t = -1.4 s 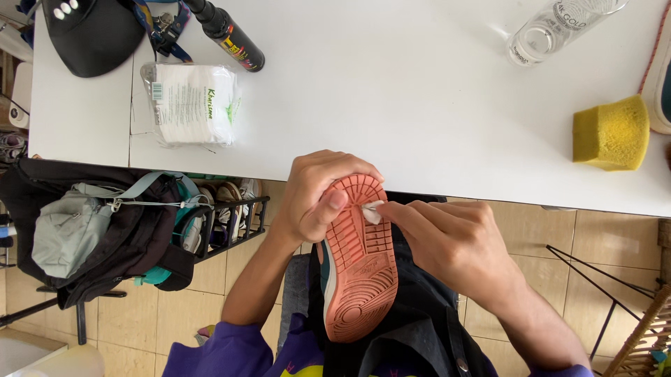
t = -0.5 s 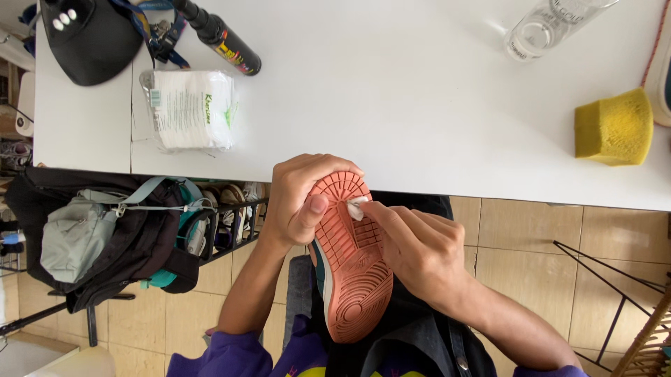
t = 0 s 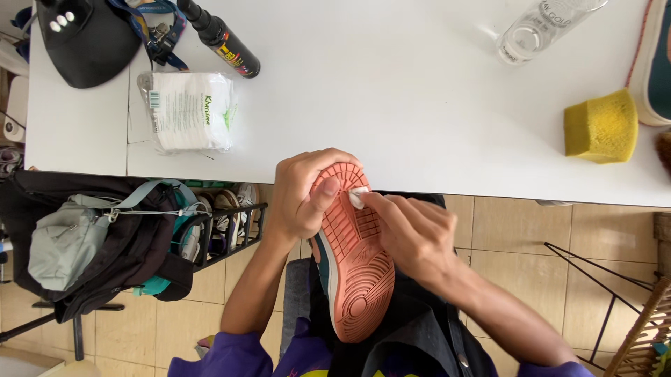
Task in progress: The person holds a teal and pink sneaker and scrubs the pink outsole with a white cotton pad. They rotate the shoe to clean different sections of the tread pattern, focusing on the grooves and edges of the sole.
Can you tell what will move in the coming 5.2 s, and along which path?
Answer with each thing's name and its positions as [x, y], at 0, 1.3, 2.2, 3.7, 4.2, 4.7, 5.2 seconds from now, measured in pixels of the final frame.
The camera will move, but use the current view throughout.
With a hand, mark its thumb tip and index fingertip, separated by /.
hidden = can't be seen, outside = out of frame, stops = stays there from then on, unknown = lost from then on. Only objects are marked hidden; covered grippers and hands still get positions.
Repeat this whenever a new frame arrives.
teal and pink sneaker: [352, 252] [353, 266] [349, 270] [352, 257] [357, 267] [358, 259] [356, 260]
white cotton pad: [358, 197] [364, 217] [370, 216] [382, 214] [379, 219] [368, 207] [364, 206]
left hand: [333, 186]/[358, 174] [346, 208]/[368, 185] [340, 207]/[368, 186] [353, 196]/[371, 179] [367, 215]/[376, 192] [352, 195]/[368, 181] [337, 187]/[361, 179]
right hand: [390, 208]/[364, 199] [388, 213]/[370, 217] [390, 213]/[379, 221] [401, 214]/[394, 214] [398, 206]/[404, 223] [386, 206]/[380, 211] [386, 208]/[387, 221]

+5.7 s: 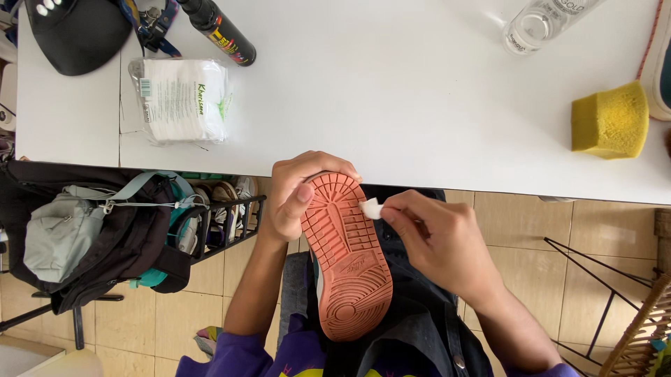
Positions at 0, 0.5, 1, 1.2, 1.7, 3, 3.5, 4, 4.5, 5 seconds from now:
white cotton pad: [371, 208] [374, 192] [368, 197] [372, 199] [362, 198] [365, 183] [362, 171] [359, 170] [358, 174] [361, 184]
left hand: [307, 189]/[355, 175] [330, 180]/[358, 175] [350, 179]/[360, 173] [351, 173]/[366, 173] [330, 174]/[354, 171] [365, 202]/[365, 171] [358, 185]/[350, 168] [353, 176]/[356, 160] [356, 182]/[353, 167] [361, 197]/[358, 181]
right hand: [393, 212]/[384, 217] [395, 193]/[391, 204] [389, 197]/[391, 215] [396, 204]/[395, 220] [380, 199]/[382, 210] [371, 185]/[367, 180] [380, 169]/[370, 169] [377, 172]/[367, 171] [374, 184]/[362, 181] [371, 177]/[364, 181]

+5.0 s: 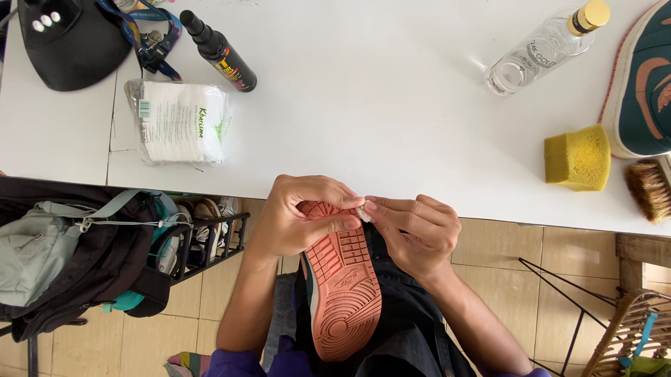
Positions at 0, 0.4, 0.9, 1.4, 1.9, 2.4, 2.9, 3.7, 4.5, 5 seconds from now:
white cotton pad: [363, 213] [360, 212] [354, 226] [363, 232] [362, 243] [358, 231] [356, 233] [362, 229] [364, 233] [356, 227]
left hand: [363, 226]/[361, 210] [358, 213]/[357, 202] [343, 193]/[368, 198] [351, 200]/[373, 198] [342, 211]/[371, 211] [334, 202]/[361, 204] [330, 198]/[363, 199] [331, 199]/[368, 199] [331, 209]/[363, 203] [330, 203]/[362, 203]
right hand: [372, 205]/[366, 210] [364, 206]/[358, 210] [387, 234]/[366, 231] [390, 229]/[370, 237] [389, 232]/[374, 245] [385, 229]/[363, 231] [381, 232]/[363, 237] [387, 228]/[373, 233] [387, 229]/[374, 233] [380, 231]/[361, 231]

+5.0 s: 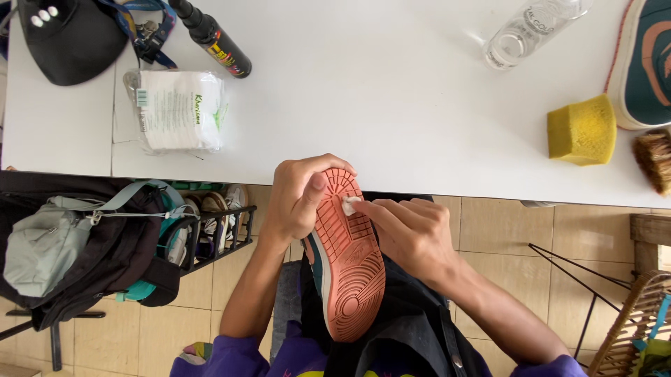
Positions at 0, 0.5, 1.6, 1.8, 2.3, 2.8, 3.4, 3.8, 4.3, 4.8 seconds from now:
teal and pink sneaker: [346, 254] [343, 252] [338, 249] [339, 242] [355, 235] [343, 236] [340, 234] [322, 195] [357, 126] [368, 123]
white cotton pad: [350, 205] [352, 203] [402, 153] [378, 195] [387, 152] [369, 195] [360, 187] [401, 179] [355, 135] [329, 136]
left hand: [320, 178]/[356, 181] [325, 187]/[352, 178] [313, 198]/[342, 183] [325, 175]/[354, 174] [348, 194]/[371, 178] [317, 165]/[344, 171] [342, 151]/[343, 172] [223, 134]/[296, 126] [343, 168]/[292, 110] [356, 162]/[319, 105]
right hand: [375, 208]/[356, 209] [378, 205]/[363, 206] [421, 163]/[410, 156] [391, 193]/[383, 191] [409, 170]/[392, 159] [389, 190]/[376, 192] [387, 208]/[363, 194] [415, 176]/[409, 179] [368, 134]/[363, 129] [354, 140]/[335, 141]

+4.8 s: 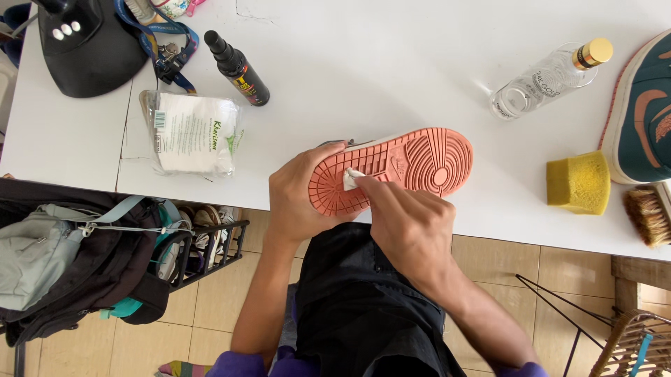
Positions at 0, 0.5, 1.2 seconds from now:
teal and pink sneaker: [389, 169] [394, 156] [394, 149]
white cotton pad: [352, 179] [363, 180] [366, 183]
left hand: [375, 204]/[343, 149] [380, 191]/[351, 159] [389, 189]/[351, 155]
right hand: [377, 185]/[358, 185] [381, 189]/[371, 188] [380, 191]/[381, 194]

